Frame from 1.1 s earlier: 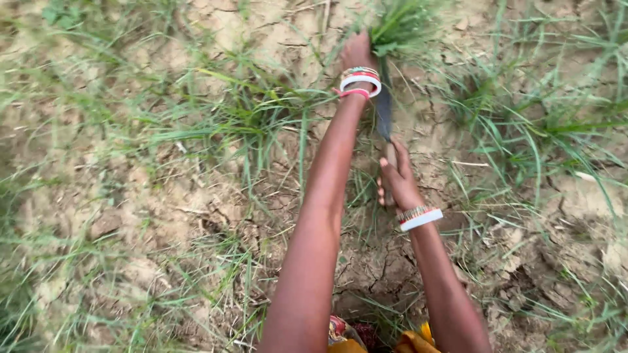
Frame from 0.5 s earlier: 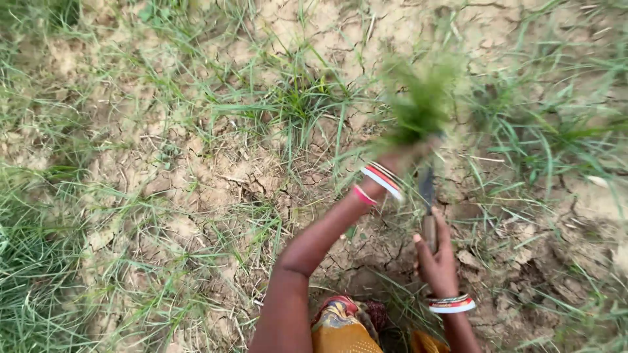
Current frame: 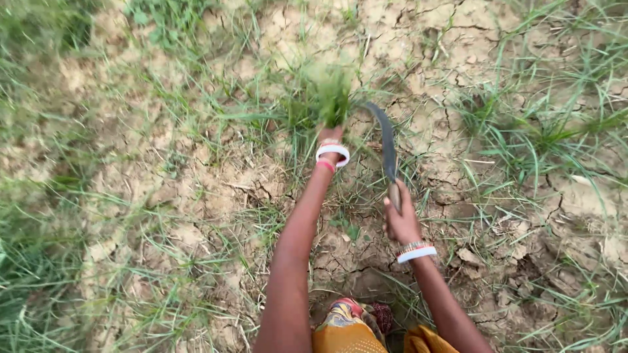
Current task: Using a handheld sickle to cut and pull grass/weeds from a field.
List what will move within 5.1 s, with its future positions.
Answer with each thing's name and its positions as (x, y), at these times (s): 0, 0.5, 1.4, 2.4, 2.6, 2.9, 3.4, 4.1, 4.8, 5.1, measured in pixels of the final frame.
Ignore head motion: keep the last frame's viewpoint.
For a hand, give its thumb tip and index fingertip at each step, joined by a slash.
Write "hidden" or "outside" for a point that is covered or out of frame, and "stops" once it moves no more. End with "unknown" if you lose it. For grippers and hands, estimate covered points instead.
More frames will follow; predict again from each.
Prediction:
curved sickle with wooden handle: (390, 157) (370, 154) (369, 160) (355, 151) (370, 170) (387, 165) (350, 163) (337, 170) (338, 152) (333, 165)
bunch of green grass: (332, 98) (382, 90) (361, 100) (334, 101) (340, 99) (337, 132) (307, 105) (305, 109) (291, 111) (319, 102)
left hand: (344, 121)/(333, 117) (363, 114)/(361, 102) (339, 119)/(339, 112) (322, 118)/(316, 109) (325, 118)/(322, 108) (337, 151)/(327, 142) (316, 130)/(307, 129) (312, 135)/(304, 130) (303, 132)/(291, 129) (324, 124)/(307, 120)
right hand: (385, 201)/(396, 180) (372, 195)/(381, 177) (376, 201)/(380, 180) (362, 189)/(366, 164) (379, 220)/(385, 187) (391, 220)/(402, 185) (357, 214)/(366, 182) (344, 220)/(352, 190) (345, 204)/(351, 175) (343, 215)/(347, 182)

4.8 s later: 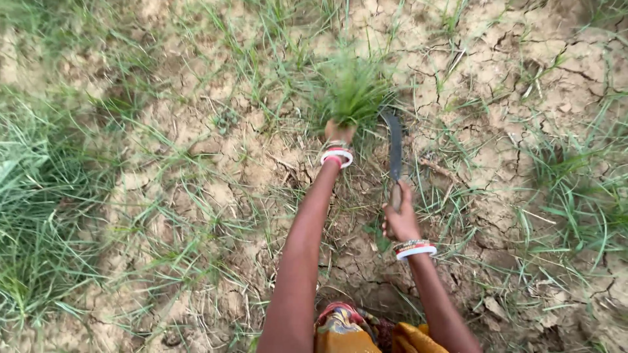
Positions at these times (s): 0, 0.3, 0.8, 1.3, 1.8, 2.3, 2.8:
curved sickle with wooden handle: (395, 157) (386, 167) (382, 196) (379, 148) (364, 163) (366, 162) (347, 168)
bunch of green grass: (353, 98) (387, 98) (375, 94) (330, 85) (387, 97) (270, 119) (347, 103)
left hand: (359, 124)/(347, 116) (384, 122)/(368, 112) (357, 116)/(355, 112) (335, 109)/(330, 105) (363, 114)/(363, 104) (293, 139)/(299, 142) (326, 124)/(326, 112)
right hand: (386, 211)/(401, 183) (381, 221)/(394, 190) (383, 262)/(395, 223) (370, 205)/(387, 174) (356, 214)/(369, 185) (366, 219)/(380, 185) (349, 218)/(360, 187)

